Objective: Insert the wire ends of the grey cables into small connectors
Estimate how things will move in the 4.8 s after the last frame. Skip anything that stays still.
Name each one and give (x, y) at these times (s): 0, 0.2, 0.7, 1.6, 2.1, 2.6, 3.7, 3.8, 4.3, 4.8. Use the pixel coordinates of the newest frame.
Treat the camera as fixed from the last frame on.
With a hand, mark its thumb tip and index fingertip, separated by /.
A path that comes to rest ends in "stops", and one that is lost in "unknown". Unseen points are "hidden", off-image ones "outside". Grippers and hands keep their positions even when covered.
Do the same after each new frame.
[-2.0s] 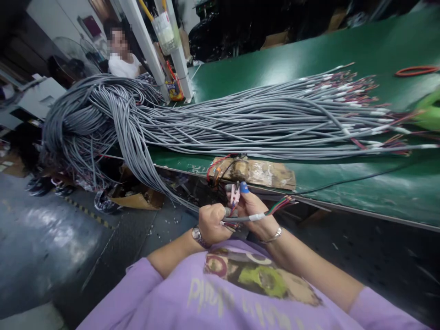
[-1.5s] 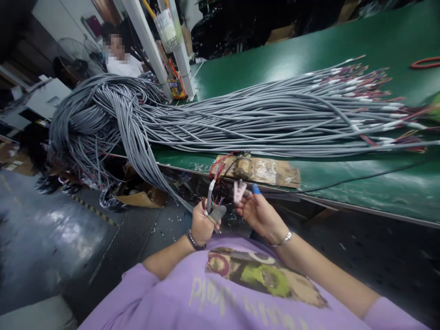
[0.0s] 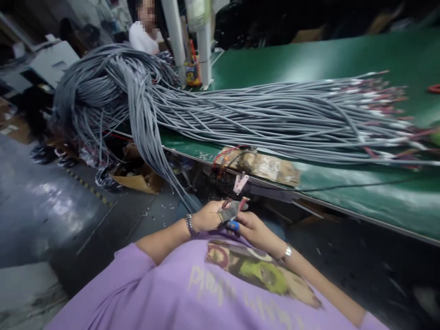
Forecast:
grey cables with coloured wire ends: (221, 214) (223, 211) (221, 209) (213, 202) (214, 204) (216, 205) (219, 202) stops
left hand: (242, 211)/(248, 217) (240, 213)/(246, 214) (235, 205)/(230, 220) (229, 199)/(219, 205) (231, 200)/(221, 207) (236, 206)/(224, 211) (235, 199)/(228, 203) (237, 198)/(229, 202) (239, 199)/(233, 203) (239, 201)/(231, 207)
right hand: (224, 225)/(230, 234) (222, 226)/(229, 235) (236, 206)/(237, 207) (231, 200)/(234, 206) (228, 198)/(231, 204) (226, 200)/(229, 201) (246, 172)/(234, 183) (246, 171)/(234, 182) (245, 172)/(235, 179) (248, 172)/(234, 182)

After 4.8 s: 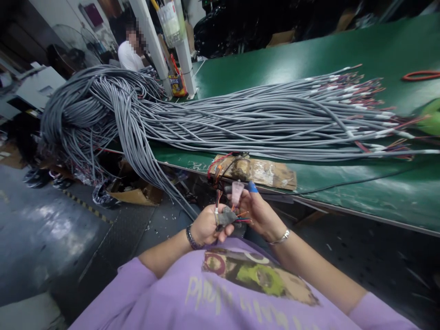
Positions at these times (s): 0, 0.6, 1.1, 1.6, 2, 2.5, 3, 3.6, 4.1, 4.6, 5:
left hand: (237, 213)/(230, 219) (237, 207)/(230, 215) (237, 211)/(229, 218) (232, 211)/(226, 217) (235, 208)/(228, 214) (233, 210)/(227, 217) (233, 208)/(225, 214) (235, 209)/(228, 217) (236, 207)/(228, 214) (229, 212)/(222, 220) (248, 229)/(235, 228)
right hand: (243, 180)/(231, 192) (240, 183)/(231, 190) (243, 179)/(232, 190) (243, 185)/(233, 192) (238, 183)/(231, 189) (247, 181)/(232, 188) (243, 183)/(231, 191) (239, 182)/(230, 189) (239, 181)/(230, 188) (246, 189)/(229, 197) (225, 218)/(229, 223)

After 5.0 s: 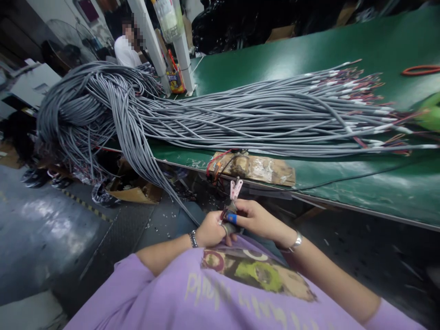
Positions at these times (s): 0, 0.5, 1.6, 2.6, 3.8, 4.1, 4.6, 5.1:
grey cables with coloured wire ends: (221, 220) (217, 213) (214, 216) (213, 213) (214, 216) (212, 214) (213, 212) (218, 211)
left hand: (247, 225)/(234, 225) (235, 207)/(228, 215) (231, 211)/(225, 218) (228, 208)/(221, 214) (229, 211)/(223, 217) (226, 207)/(220, 214) (230, 208)/(224, 216) (236, 206)/(232, 213)
right hand: (224, 215)/(227, 220) (232, 208)/(234, 212) (229, 195)/(231, 205) (224, 203)/(228, 207) (221, 205)/(227, 209) (223, 204)/(228, 208) (242, 181)/(232, 191) (235, 178)/(230, 185)

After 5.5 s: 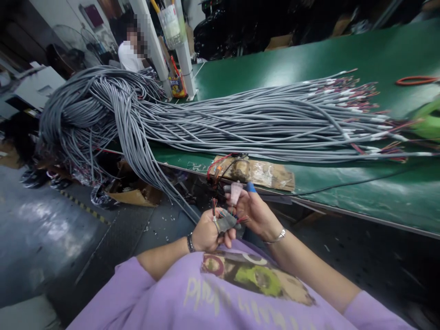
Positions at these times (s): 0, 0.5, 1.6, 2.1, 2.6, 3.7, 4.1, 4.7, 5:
left hand: (237, 214)/(230, 221) (237, 208)/(230, 214) (231, 210)/(225, 215) (234, 211)/(228, 217) (233, 211)/(229, 216) (232, 210)/(228, 218) (232, 218)/(225, 221) (243, 224)/(232, 226) (233, 212)/(226, 219)
right hand: (242, 181)/(230, 190) (238, 182)/(229, 190) (242, 186)/(236, 195) (234, 184)/(233, 188) (235, 183)/(235, 189) (243, 183)/(231, 189) (248, 191)/(228, 199) (228, 215)/(231, 220) (233, 215)/(234, 215)

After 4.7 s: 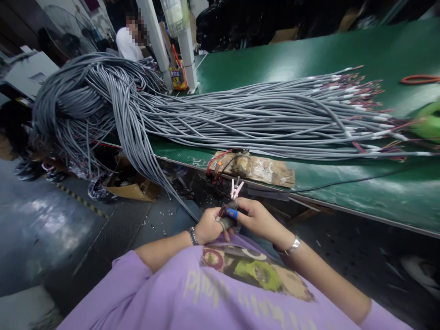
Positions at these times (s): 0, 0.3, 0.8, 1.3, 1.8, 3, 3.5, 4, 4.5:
grey cables with coloured wire ends: (220, 218) (217, 213) (213, 214) (211, 213) (210, 212) (211, 213) (210, 212) (215, 217) (215, 214)
left hand: (241, 218)/(231, 221) (232, 208)/(225, 214) (227, 207)/(222, 214) (225, 207)/(219, 211) (223, 205)/(222, 213) (223, 205)/(218, 212) (223, 205)/(217, 212) (232, 214)/(223, 220) (232, 211)/(226, 220)
right hand: (227, 210)/(229, 215) (232, 210)/(233, 210) (222, 204)/(226, 208) (219, 204)/(223, 207) (222, 201)/(226, 207) (227, 205)/(230, 211) (228, 205)/(230, 210) (220, 205)/(225, 208) (242, 184)/(235, 194)

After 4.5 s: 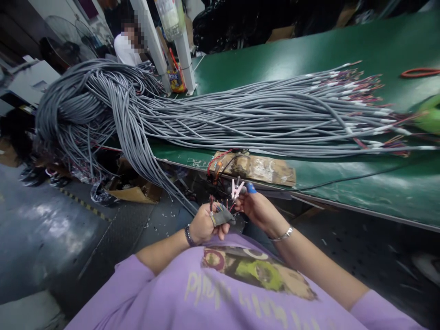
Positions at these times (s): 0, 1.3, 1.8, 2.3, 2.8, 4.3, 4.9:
left hand: (233, 212)/(228, 221) (232, 207)/(229, 214) (231, 205)/(230, 214) (234, 209)/(231, 217) (232, 210)/(228, 216) (233, 207)/(227, 212) (230, 207)/(225, 212)
right hand: (242, 184)/(236, 194) (237, 179)/(231, 186) (236, 179)/(233, 184) (241, 177)/(231, 184) (242, 182)/(234, 194) (238, 182)/(233, 186) (244, 178)/(230, 186)

